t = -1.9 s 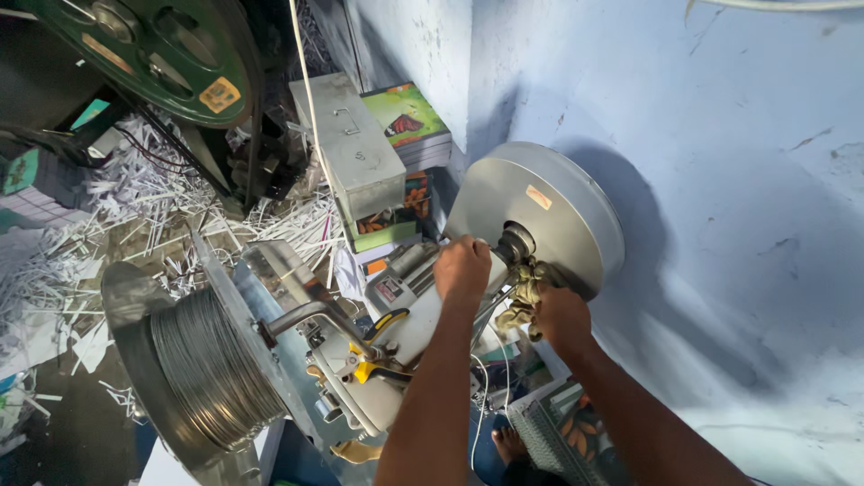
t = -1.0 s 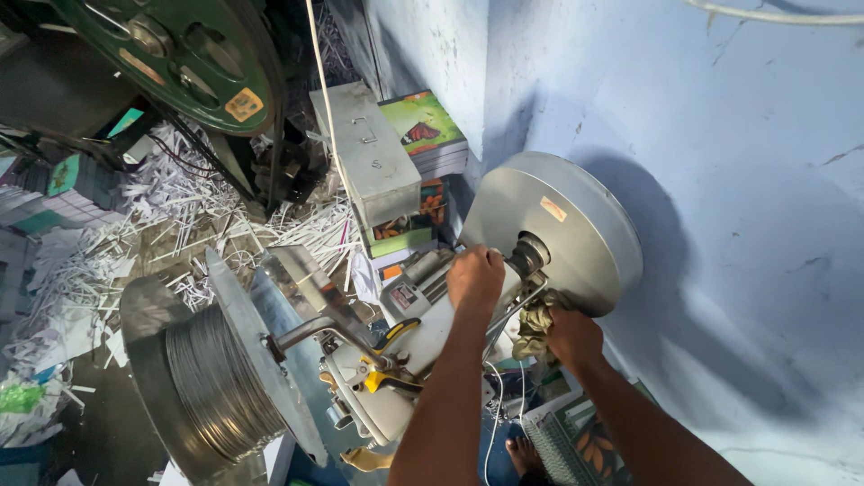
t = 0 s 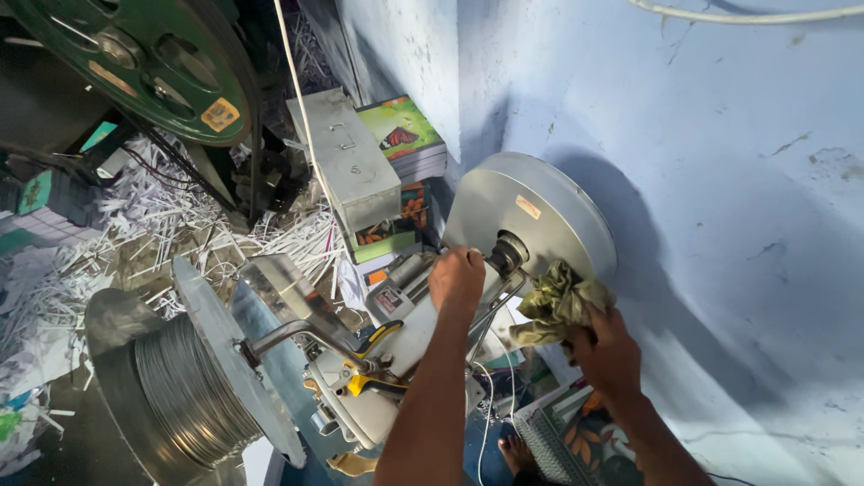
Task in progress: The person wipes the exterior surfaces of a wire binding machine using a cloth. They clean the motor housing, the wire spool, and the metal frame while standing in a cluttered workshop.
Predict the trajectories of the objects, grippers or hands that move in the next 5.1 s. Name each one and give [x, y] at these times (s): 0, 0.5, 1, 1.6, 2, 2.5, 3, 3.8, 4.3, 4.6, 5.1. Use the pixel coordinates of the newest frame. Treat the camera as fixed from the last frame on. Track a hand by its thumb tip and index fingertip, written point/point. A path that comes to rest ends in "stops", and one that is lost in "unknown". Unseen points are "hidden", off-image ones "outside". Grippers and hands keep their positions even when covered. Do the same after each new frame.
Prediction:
olive-green cleaning rag: [558, 304] [597, 285] [587, 275] [588, 258] [576, 240] [563, 233] [544, 222] [529, 208] [518, 199] [513, 194] [506, 193]
right hand: [574, 327]/[586, 299] [619, 300]/[631, 264] [596, 257]/[623, 229] [587, 228]/[606, 220] [566, 205]/[583, 191] [566, 185]/[573, 186] [536, 165]/[555, 172] [494, 151]/[514, 158] [482, 149]/[491, 152] [474, 150]/[488, 152] [466, 159]/[482, 159]

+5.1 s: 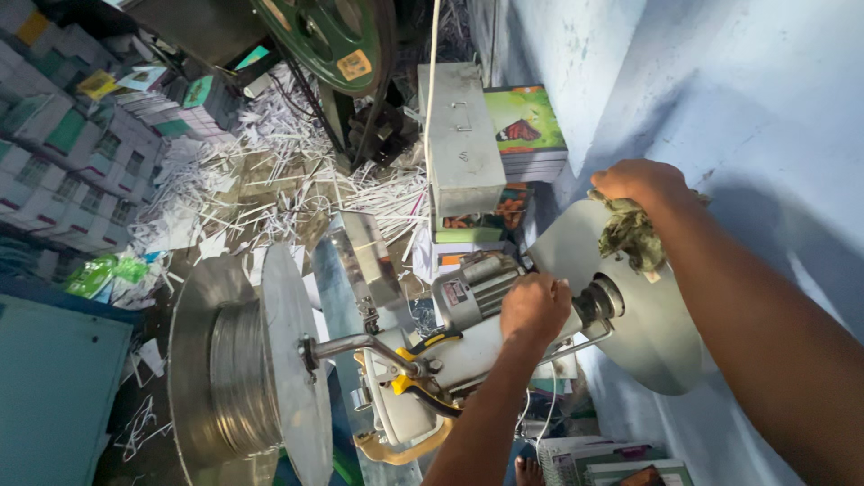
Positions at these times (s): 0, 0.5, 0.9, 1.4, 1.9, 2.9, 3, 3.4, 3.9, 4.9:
olive-green cleaning rag: [630, 231] [617, 225] [607, 224] [604, 227] [600, 228] [607, 192] [603, 194] [575, 221] [566, 231] [579, 238]
left hand: [564, 283]/[553, 292] [539, 271]/[541, 281] [536, 276]/[536, 286] [540, 282]/[536, 295] [540, 282]/[539, 293] [541, 279]/[539, 289] [539, 279]/[538, 287] [541, 280]/[537, 292] [537, 282]/[537, 282] [539, 277]/[536, 289]
right hand: [599, 178]/[616, 182] [586, 186]/[600, 188] [578, 192]/[597, 188] [580, 200]/[597, 196] [579, 206]/[596, 195] [570, 214]/[582, 210] [568, 216]/[580, 211] [544, 247]/[541, 244] [537, 263]/[541, 263] [545, 282]/[546, 277]

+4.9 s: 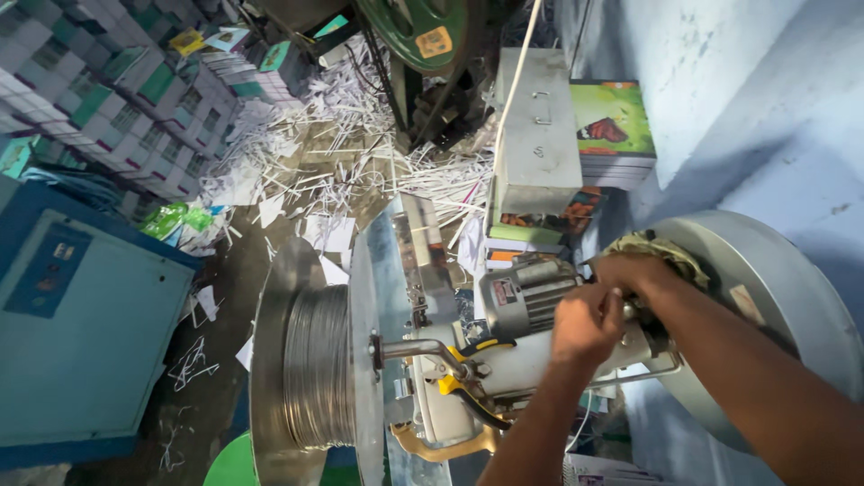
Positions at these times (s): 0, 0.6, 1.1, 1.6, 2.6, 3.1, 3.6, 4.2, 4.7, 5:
olive-green cleaning rag: [656, 251] [688, 255] [711, 266] [731, 281] [752, 296] [767, 316] [748, 337] [739, 358] [799, 359] [776, 363]
left hand: [617, 292]/[611, 304] [619, 293]/[615, 300] [625, 295]/[615, 307] [631, 293]/[619, 306] [631, 291]/[623, 298] [636, 294]/[625, 303] [646, 305]/[642, 307] [671, 328]/[659, 312] [709, 388]/[706, 357] [684, 389]/[680, 372]
right hand: [609, 293]/[610, 287] [635, 284]/[635, 278] [647, 282]/[643, 276] [660, 278]/[653, 267] [687, 307]/[687, 284] [697, 324]/[700, 300] [716, 347]/[713, 323] [774, 347]/[765, 325] outside outside

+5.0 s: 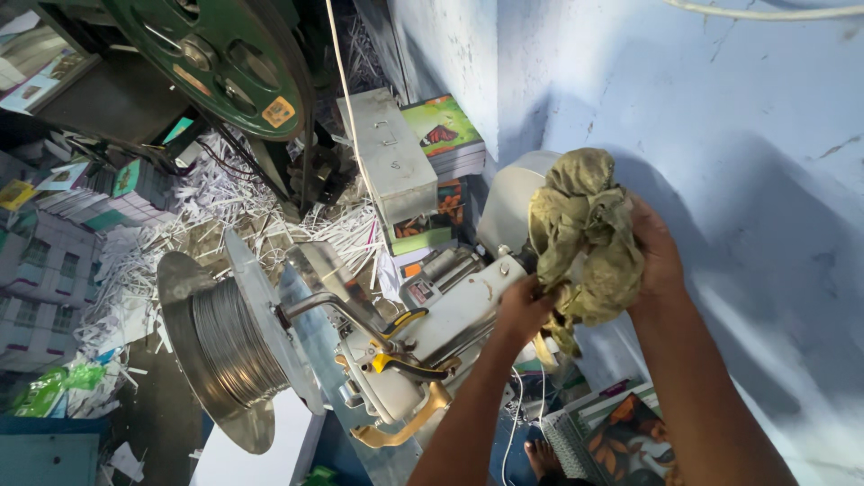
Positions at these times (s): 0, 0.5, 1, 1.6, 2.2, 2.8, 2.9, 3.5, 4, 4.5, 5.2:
olive-green cleaning rag: [585, 243] [561, 267] [562, 276] [567, 301] [541, 311] [524, 323] [519, 328] [495, 356] [483, 368] [481, 373] [509, 344]
left hand: [557, 296]/[554, 287] [524, 238]/[552, 230] [558, 248]/[550, 254] [491, 284]/[479, 269] [459, 335]/[465, 279] [460, 332]/[462, 279] [460, 332]/[461, 279] [453, 346]/[455, 326] [448, 372]/[448, 363] stops
right hand: [636, 203]/[603, 186] [573, 246]/[567, 238] [571, 266]/[565, 250] [566, 301]/[584, 284] [542, 304]/[549, 284] [533, 318]/[528, 298] [529, 322]/[525, 298] [509, 337]/[507, 317] [490, 355]/[486, 337] [488, 358]/[484, 341] [521, 318]/[518, 302]

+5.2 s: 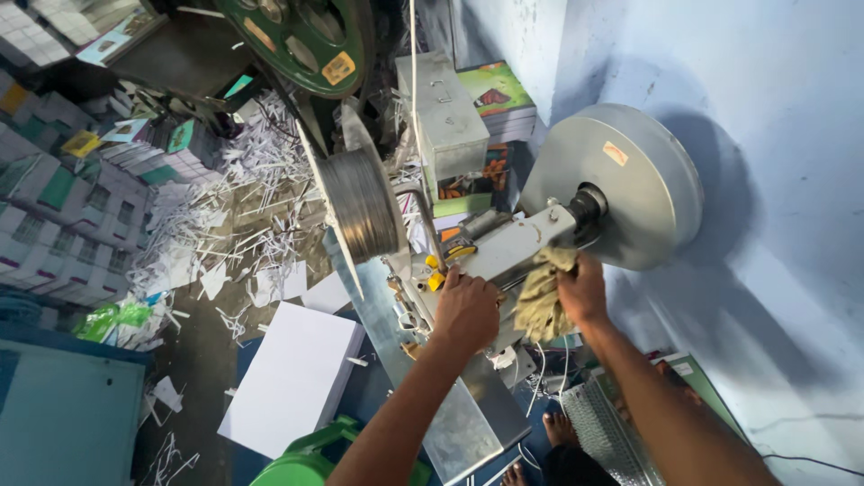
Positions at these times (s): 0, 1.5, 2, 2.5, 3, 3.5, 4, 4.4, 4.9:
olive-green cleaning rag: [543, 294] [514, 313] [532, 300] [553, 281] [533, 298] [520, 307] [523, 306] [550, 247] [531, 261]
right hand: [557, 270]/[555, 256] [521, 295]/[520, 284] [546, 276]/[550, 265] [565, 258]/[577, 254] [543, 276]/[550, 268] [524, 292]/[533, 277] [529, 286]/[540, 277] [556, 236]/[570, 223] [540, 249]/[549, 231]

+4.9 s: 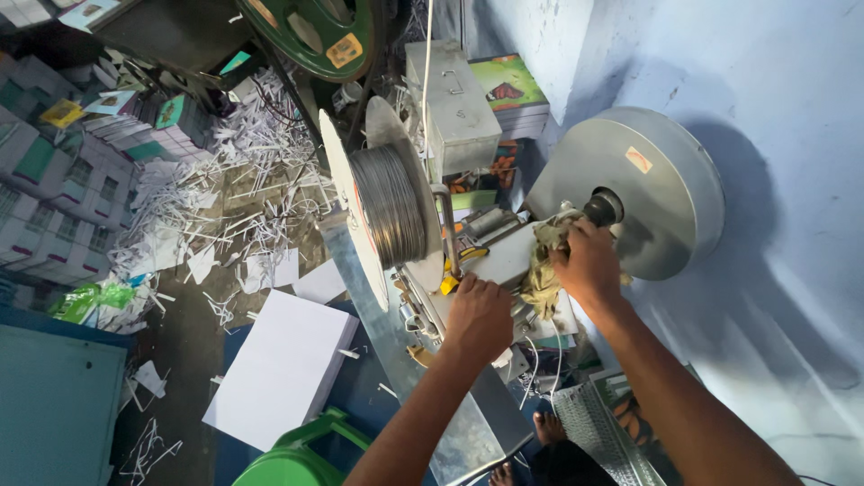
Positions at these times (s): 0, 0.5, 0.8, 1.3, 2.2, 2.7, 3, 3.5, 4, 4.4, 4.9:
olive-green cleaning rag: [545, 263] [538, 268] [535, 270] [535, 276] [538, 278] [532, 313] [531, 326] [536, 313] [532, 316] [555, 319] [578, 329]
right hand: [555, 251]/[565, 233] [540, 256]/[550, 233] [532, 240]/[551, 228] [520, 218]/[548, 213] [533, 249]/[550, 231] [529, 290]/[516, 263] [528, 305]/[511, 274] [531, 283]/[518, 258] [533, 291]/[528, 276] [571, 284]/[557, 272] [598, 302]/[592, 292]

